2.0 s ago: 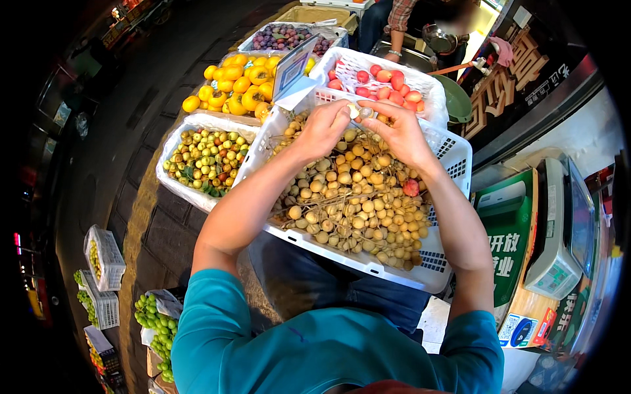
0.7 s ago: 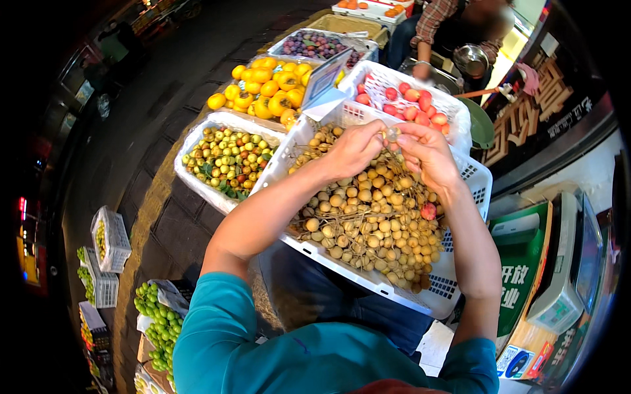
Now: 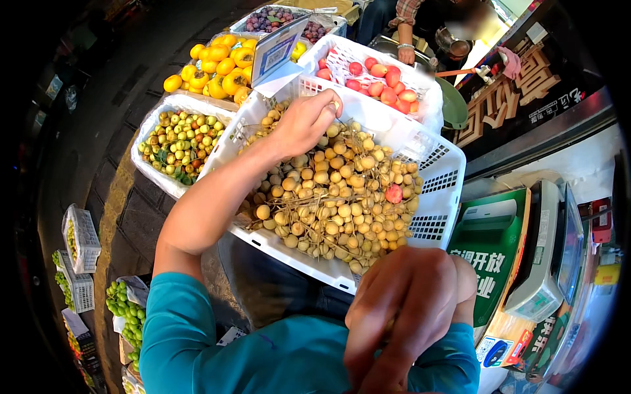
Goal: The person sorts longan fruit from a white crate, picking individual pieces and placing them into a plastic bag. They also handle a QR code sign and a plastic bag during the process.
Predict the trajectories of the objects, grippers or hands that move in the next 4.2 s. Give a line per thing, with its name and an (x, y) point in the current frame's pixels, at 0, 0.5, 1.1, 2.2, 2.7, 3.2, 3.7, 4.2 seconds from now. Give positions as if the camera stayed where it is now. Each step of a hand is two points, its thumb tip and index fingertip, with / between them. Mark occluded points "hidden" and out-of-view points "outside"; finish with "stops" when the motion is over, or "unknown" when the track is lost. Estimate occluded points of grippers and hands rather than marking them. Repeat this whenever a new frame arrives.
small longan sprig: hidden hidden (327, 126) (363, 121) (350, 126) (358, 133) (360, 127) (350, 113)
left hand: (331, 109)/(333, 112) (324, 101)/(333, 107) (339, 93)/(345, 122) (353, 131)/(349, 124) (341, 137)/(335, 134) (347, 144)/(344, 137) (349, 131)/(346, 126) (343, 122)/(341, 116)
right hand: (446, 367)/(392, 393) (407, 134)/(388, 129) (346, 119)/(340, 121) (383, 95)/(361, 99) (373, 94)/(368, 96) (395, 116)/(391, 124) (367, 114)/(357, 124) (381, 126)/(379, 123)

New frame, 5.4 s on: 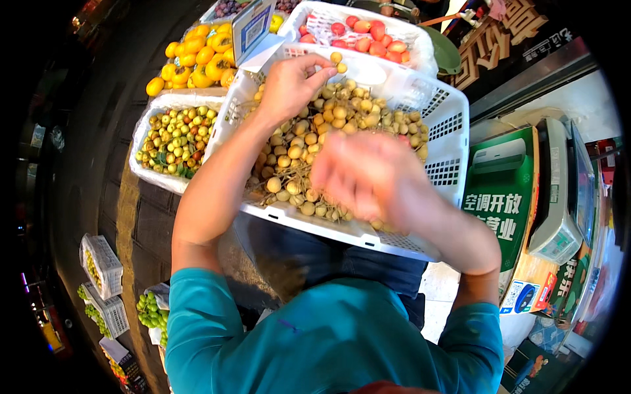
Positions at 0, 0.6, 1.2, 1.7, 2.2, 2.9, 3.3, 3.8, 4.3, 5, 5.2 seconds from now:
red plum-like fruit: (403, 141) (403, 141) (403, 141) (403, 141) (403, 141) (403, 141) (403, 141) (403, 141) (406, 127) (401, 204) (398, 196)
small longan sprig: (338, 62) (345, 61) (360, 77) (363, 91) (330, 47) (318, 51) (316, 43) (307, 42) (312, 40) (310, 44) (310, 45)
left hand: (333, 72)/(328, 67) (341, 73)/(334, 69) (350, 83)/(350, 83) (353, 99)/(351, 98) (324, 55)/(330, 54) (307, 56)/(316, 58) (306, 50)/(313, 52) (298, 48)/(305, 50) stops
right hand: (329, 129)/(320, 184) (304, 363)/outside (381, 89)/(367, 98) (367, 83)/(356, 90) (392, 82)/(383, 84) (367, 43)/(366, 30) (409, 128)/(411, 126) (388, 109)/(391, 110) (422, 133)/(417, 118) (400, 213)/(399, 200) (403, 202)/(398, 186)

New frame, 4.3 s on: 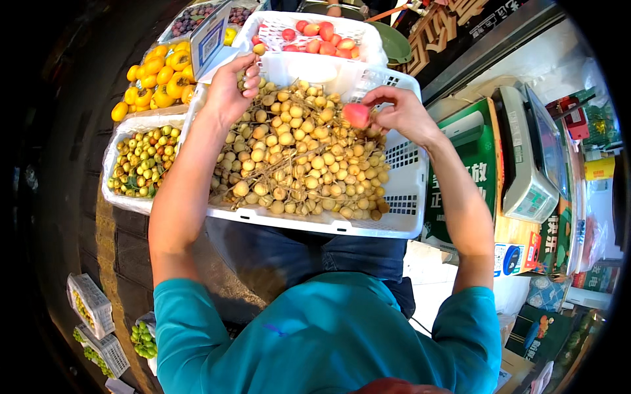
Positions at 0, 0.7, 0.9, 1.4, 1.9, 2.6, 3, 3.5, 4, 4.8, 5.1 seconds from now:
red plum-like fruit: (356, 115) (364, 190) (360, 182) (347, 139) (352, 133) (361, 127) (361, 131) (368, 123) (354, 78) (343, 45) (330, 33)
right hand: (372, 119)/(366, 106) (366, 199)/(362, 186) (366, 187)/(358, 173) (360, 156)/(345, 115) (371, 118)/(344, 122) (362, 142)/(366, 110) (356, 151)/(368, 115) (379, 120)/(365, 112) (388, 66)/(383, 62) (346, 47)/(355, 41) (328, 38)/(343, 31)

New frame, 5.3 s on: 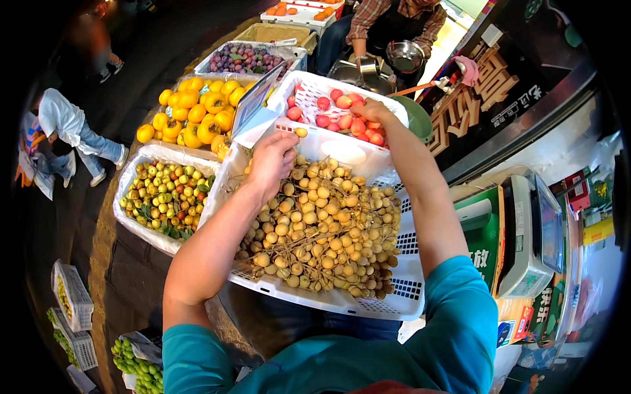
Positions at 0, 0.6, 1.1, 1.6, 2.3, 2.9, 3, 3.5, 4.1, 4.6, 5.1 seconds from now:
small longan sprig: (301, 132) (302, 131) (300, 130) (299, 131) (301, 129) (301, 131) (302, 130) (302, 130) (304, 129) (311, 130) (335, 149)
left hand: (293, 138)/(294, 141) (296, 137)/(299, 141) (294, 136)/(297, 140) (295, 136)/(296, 140) (297, 136)/(299, 138) (296, 136)/(298, 140) (297, 137)/(298, 140) (297, 137)/(299, 139) (299, 137)/(301, 138) (303, 138)/(305, 141) (329, 162)/(329, 161)
right hand: (347, 110)/(362, 104) (342, 105)/(345, 95) (350, 96)/(349, 86) (353, 100)/(354, 90) (335, 103)/(334, 92) (370, 108)/(374, 106) (366, 117)/(366, 114) (323, 106)/(322, 94) (319, 127)/(308, 125) (353, 103)/(349, 101) (337, 154)/(335, 145)

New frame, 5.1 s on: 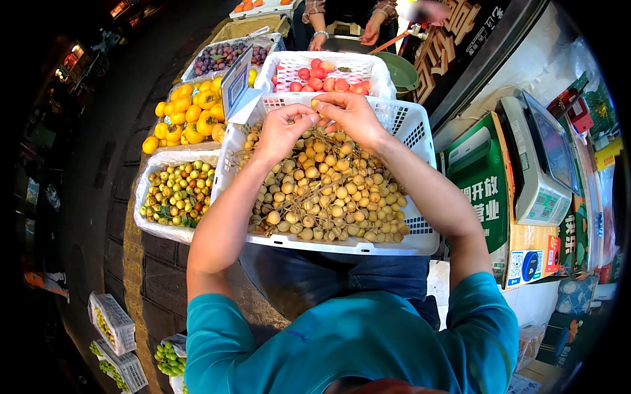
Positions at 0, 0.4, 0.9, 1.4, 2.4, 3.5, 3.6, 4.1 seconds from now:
small longan sprig: (317, 104) (322, 111) (321, 116) (321, 122) (318, 122) (309, 116) (309, 116) hidden
single longan: hidden hidden hidden (323, 115) (318, 113) (325, 108) (325, 108) (361, 227)
left hand: (314, 117)/(315, 117) (314, 119)/(312, 121) (314, 120)/(314, 116) (317, 121)/(317, 114) (313, 118)/(314, 116) (303, 109)/(304, 108) (302, 109)/(303, 108) (300, 113)/(300, 110)
right hand: (318, 107)/(316, 101) (321, 109)/(319, 104) (323, 116)/(321, 111) (324, 117)/(322, 113) (318, 117)/(318, 113) (332, 108)/(322, 105) (333, 107)/(322, 104) (358, 230)/(344, 220)

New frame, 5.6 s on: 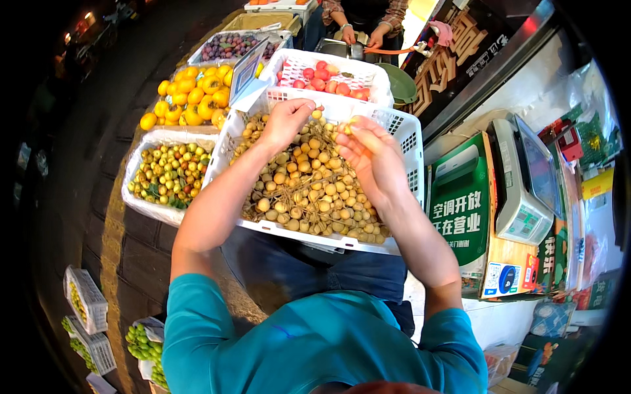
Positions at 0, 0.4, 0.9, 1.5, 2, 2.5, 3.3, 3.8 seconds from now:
small longan sprig: (317, 114) (324, 123) (333, 122) (333, 124) (330, 121) (351, 149) (314, 109) (307, 113)
longan peel scraps: (349, 128) (335, 141) (340, 144) (344, 147) (333, 153) (363, 170) (429, 212) hidden
left hand: (312, 104)/(320, 109) (323, 117)/(329, 119) (328, 125)/(330, 115) (334, 131)/(338, 120) (332, 133)/(334, 118) (353, 154)/(358, 140) (318, 116)/(314, 102) (312, 121)/(309, 107)
right hand: (359, 126)/(354, 122) (339, 126)/(327, 128) (341, 122)/(332, 123) (342, 123)/(334, 131) (337, 137)/(325, 141) (328, 141)/(317, 140) (436, 180)/(425, 189) (531, 363)/(533, 363)

